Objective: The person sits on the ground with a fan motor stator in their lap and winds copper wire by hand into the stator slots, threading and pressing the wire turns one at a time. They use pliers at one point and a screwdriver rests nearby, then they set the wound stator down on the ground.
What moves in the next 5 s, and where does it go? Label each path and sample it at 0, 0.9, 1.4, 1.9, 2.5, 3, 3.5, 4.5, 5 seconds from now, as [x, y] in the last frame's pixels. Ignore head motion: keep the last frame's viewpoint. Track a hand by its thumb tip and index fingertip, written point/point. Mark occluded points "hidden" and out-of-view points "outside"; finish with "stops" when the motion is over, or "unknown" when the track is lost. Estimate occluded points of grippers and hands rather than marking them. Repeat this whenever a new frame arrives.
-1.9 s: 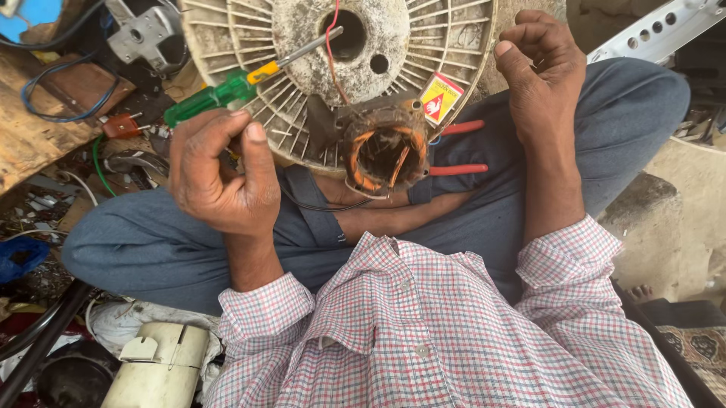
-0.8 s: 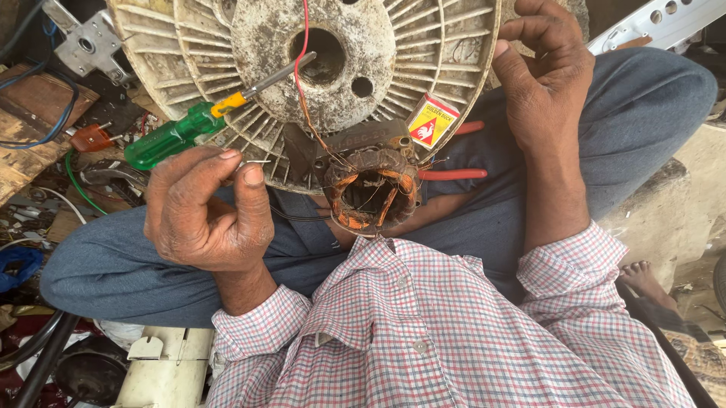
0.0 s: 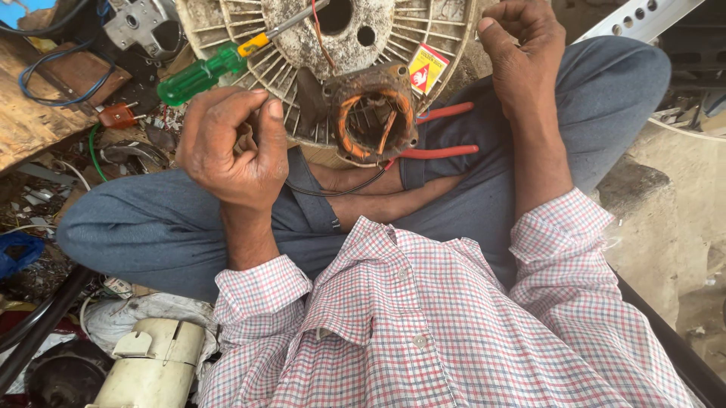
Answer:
left hand: [275, 99]/[261, 97] [321, 155]/[269, 123] [376, 106]/[432, 57] [369, 77]/[429, 22] outside outside outside [444, 76]/[436, 72] [463, 83]/[457, 63]
right hand: [481, 19]/[487, 12] [508, 23]/[520, 5] unknown

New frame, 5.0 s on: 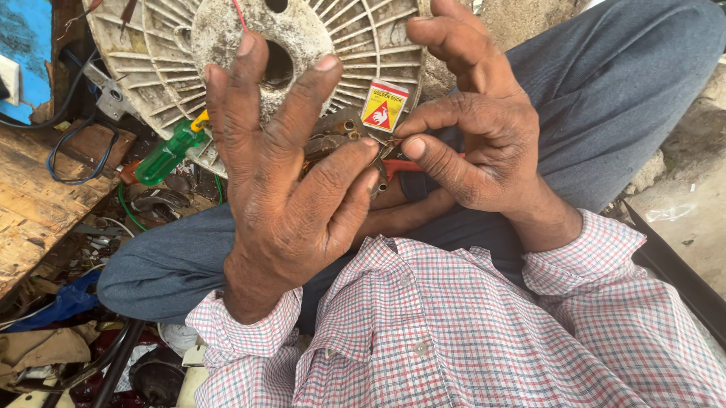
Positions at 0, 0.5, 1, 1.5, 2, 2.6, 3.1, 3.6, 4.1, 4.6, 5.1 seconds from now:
red lead wire with brown sleeve: [240, 17] [240, 17] [240, 17] [240, 17] [240, 17] [240, 17] [276, 61] [272, 72] [273, 81] stops
left hand: [377, 175]/[368, 156] [405, 150]/[398, 148] [403, 144]/[394, 148] [229, 263]/[155, 202] [167, 168]/[131, 165] [260, 145]/[223, 129] [277, 85]/[247, 46] [277, 95]/[237, 59] [272, 98]/[255, 80] [274, 97]/[266, 91] [272, 97]/[261, 89]
right hand: [403, 151]/[403, 134] [422, 158]/[412, 143] [423, 155]/[416, 136] [433, 77]/[428, 42] [413, 90]/[403, 74] [449, 94]/[455, 72] [391, 132]/[393, 116] [307, 137]/[301, 125] [318, 137]/[312, 126] stops

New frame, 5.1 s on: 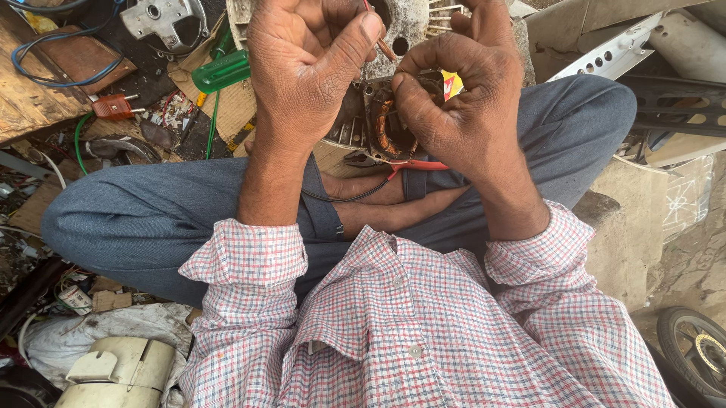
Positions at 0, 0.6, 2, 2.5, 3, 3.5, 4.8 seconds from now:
left hand: [372, 22]/[359, 11] [373, 23]/outside [366, 26]/outside [387, 97]/[409, 31] [389, 87]/[418, 35] [387, 83]/[418, 22] outside
right hand: [402, 84]/[407, 72] [399, 79]/[405, 61] [552, 63]/[554, 51] [539, 42]/[542, 37] [532, 39]/[535, 36] [534, 37]/[536, 31] [414, 183]/[419, 159]

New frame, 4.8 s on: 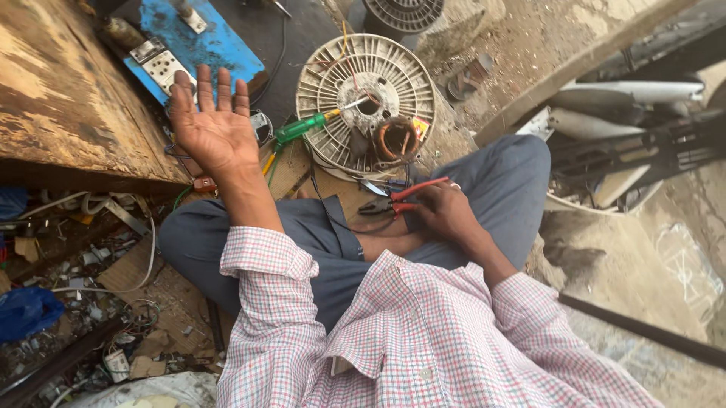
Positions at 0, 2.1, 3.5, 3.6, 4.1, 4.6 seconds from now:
thin black cable: [335, 222] [335, 222] [325, 172] [324, 176] [328, 182] [352, 207]
right hand: [408, 202]/[408, 184] [397, 218]/[392, 210] [393, 207]/[393, 177] [401, 202]/[401, 180] [420, 188]/[426, 184] [400, 114]/[400, 94]

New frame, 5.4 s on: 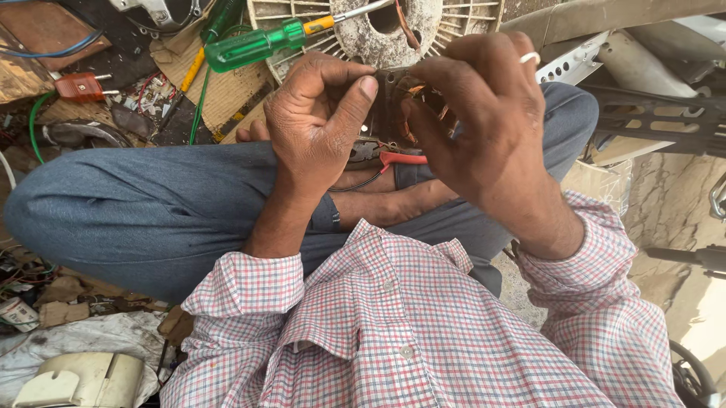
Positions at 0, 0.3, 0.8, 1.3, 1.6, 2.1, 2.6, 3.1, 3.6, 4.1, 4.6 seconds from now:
thin black cable: [346, 188] [279, 105] [284, 129] [283, 132] [282, 128] [285, 133] [290, 132] [293, 131] [296, 132] stops
left hand: [372, 90]/[371, 82] [389, 143]/[390, 135] [410, 197]/[407, 173] [417, 199]/[418, 185] [416, 195]/[412, 182] [416, 182]/[412, 171] [385, 92]/[382, 84] [392, 102]/[389, 96] [398, 104]/[393, 97] stops
right hand: [412, 104]/[419, 74] [404, 144]/[408, 127] [413, 183]/[432, 174] [441, 178]/[443, 192] [470, 180]/[465, 172] [422, 166]/[439, 161] [451, 101]/[442, 71] [409, 105]/[414, 91] [396, 106]/[412, 108] [413, 91]/[431, 92] [406, 125]/[398, 109]

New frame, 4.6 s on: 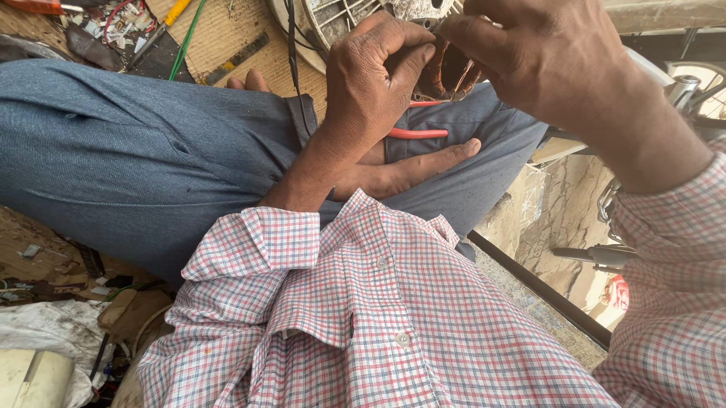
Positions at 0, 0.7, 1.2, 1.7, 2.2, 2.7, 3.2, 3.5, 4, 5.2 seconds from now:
thin black cable: [297, 88] [297, 89] [297, 89] [297, 87] [296, 86] [296, 87] [296, 86] [296, 75] [306, 69] [325, 75]
right hand: [449, 57]/[450, 35] [455, 57]/[452, 37] [450, 49]/[456, 32] [450, 52]/[448, 39] [445, 38]/[455, 39] [446, 23]/[462, 30] unknown

